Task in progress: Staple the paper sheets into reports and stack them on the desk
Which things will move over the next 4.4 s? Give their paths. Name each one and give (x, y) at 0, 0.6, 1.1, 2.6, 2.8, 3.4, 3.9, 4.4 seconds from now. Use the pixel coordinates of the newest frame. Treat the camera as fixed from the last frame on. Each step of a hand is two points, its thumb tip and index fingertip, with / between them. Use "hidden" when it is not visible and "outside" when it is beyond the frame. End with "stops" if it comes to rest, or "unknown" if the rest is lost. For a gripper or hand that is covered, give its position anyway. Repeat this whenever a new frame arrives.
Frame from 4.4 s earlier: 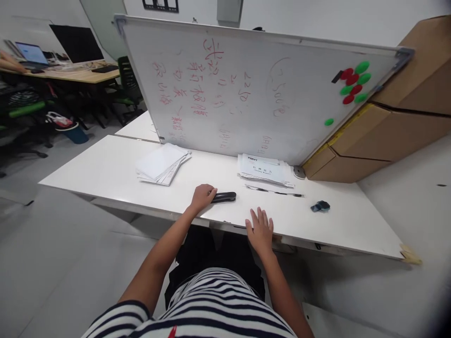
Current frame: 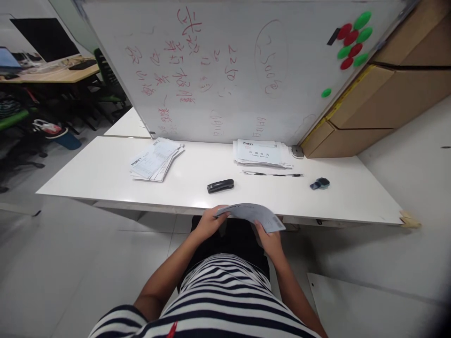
black stapler: (221, 186) (225, 187) (226, 189) (233, 193) stops
left hand: (227, 212)/(229, 208) (226, 190)/(222, 186) (226, 192)/(224, 186) (241, 179)/(238, 179) (240, 180)/(238, 178) (241, 181)/(238, 181) (240, 185)/(237, 180) (240, 182)/(236, 177)
right hand: (256, 222)/(255, 217) (265, 224)/(267, 221) (270, 224)/(272, 219) (263, 222)/(261, 221) (264, 223)/(261, 221) stops

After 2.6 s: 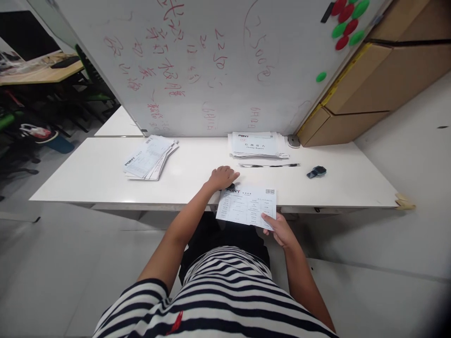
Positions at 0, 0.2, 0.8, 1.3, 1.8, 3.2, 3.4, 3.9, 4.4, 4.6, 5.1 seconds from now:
set of printed paper sheets: (247, 207) (248, 207) (248, 208) (248, 209) (247, 210) (273, 200) (271, 200) (270, 201) (265, 165) (255, 143) (253, 144)
right hand: (262, 213)/(259, 213) (262, 214)/(259, 213) (263, 215)/(260, 214) (262, 216)/(260, 215) (261, 217)/(260, 216) (286, 212)/(285, 209) (285, 212)/(284, 209) (283, 212)/(282, 209) (278, 175)/(277, 173) (269, 149)/(270, 145) (254, 160)/(257, 152)

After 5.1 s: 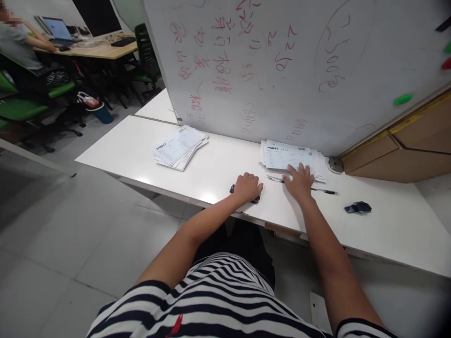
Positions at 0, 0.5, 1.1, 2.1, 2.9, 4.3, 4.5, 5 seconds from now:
set of printed paper sheets: (178, 146) (178, 146) (178, 146) (176, 142) (179, 138) (263, 207) (287, 239) (278, 246)
left hand: (263, 184)/(257, 182) (262, 182)/(255, 181) (255, 170)/(257, 174) (176, 149)/(173, 154) (173, 142)/(167, 145) (238, 211)/(239, 207) (253, 229)/(260, 227) (251, 235)/(261, 227)
right hand: (285, 174)/(290, 166) (281, 170)/(284, 166) (276, 185)/(279, 178) (277, 185)/(279, 178) (277, 184)/(279, 178) (318, 222)/(290, 201) (332, 237)/(298, 218) (309, 238)/(302, 226)

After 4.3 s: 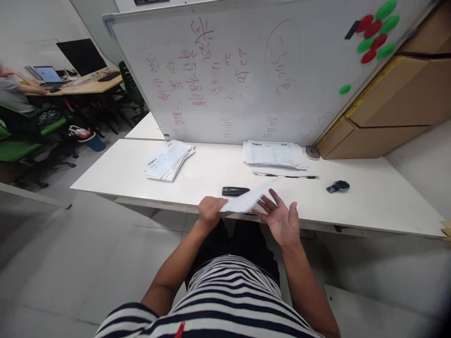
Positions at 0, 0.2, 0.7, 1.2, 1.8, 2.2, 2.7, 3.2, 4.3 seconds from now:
set of printed paper sheets: (247, 199) (272, 223) (270, 233) (267, 233) (264, 230) (266, 230) (263, 229) (262, 227) (264, 220)
left hand: (226, 206)/(226, 203) (243, 221)/(248, 218) (244, 229)/(251, 220) (241, 230)/(246, 213) (242, 232)/(248, 213) (247, 232)/(248, 211) (245, 232)/(248, 212) (244, 230)/(247, 211) (241, 233)/(241, 203)
right hand: (294, 202)/(271, 189) (309, 213)/(280, 204) (295, 221)/(289, 212) (291, 219)/(290, 216) (287, 224)/(288, 225) (292, 225)/(282, 225) (284, 221)/(283, 215) (285, 221)/(283, 219) (274, 228)/(274, 224)

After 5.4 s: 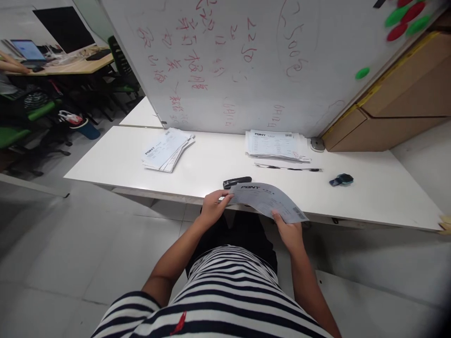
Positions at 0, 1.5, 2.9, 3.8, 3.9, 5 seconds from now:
set of printed paper sheets: (267, 200) (278, 210) (262, 210) (260, 209) (260, 206) (276, 208)
left hand: (230, 196)/(231, 196) (242, 189)/(237, 184) (262, 179)/(255, 171) (243, 193)/(243, 183) (242, 190)/(241, 181) (232, 182)/(230, 176)
right hand: (273, 211)/(274, 203) (290, 220)/(291, 216) (273, 217)/(272, 213) (272, 215)/(271, 212) (272, 214)/(271, 210) (289, 216)/(289, 212)

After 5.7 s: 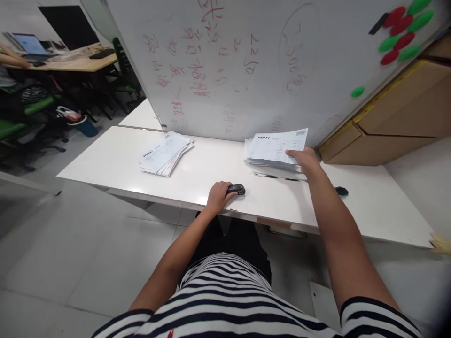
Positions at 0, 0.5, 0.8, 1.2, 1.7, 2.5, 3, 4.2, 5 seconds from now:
set of printed paper sheets: (164, 152) (164, 152) (164, 152) (164, 152) (164, 152) (164, 152) (165, 153) (167, 150) (248, 188)
left hand: (235, 192)/(232, 186) (236, 194)/(233, 187) (237, 195)/(233, 188) (238, 195)/(235, 187) (204, 173)/(196, 159) (162, 170)/(162, 171) (165, 170)/(158, 164) (158, 161)/(158, 160) (235, 207)/(240, 201)
right hand: (285, 151)/(289, 146) (266, 173)/(273, 162) (260, 186)/(263, 178) (260, 186)/(263, 178) (260, 187)/(263, 179) (260, 187)/(263, 179) (260, 187)/(263, 179) (260, 187)/(263, 179) (251, 211)/(260, 192)

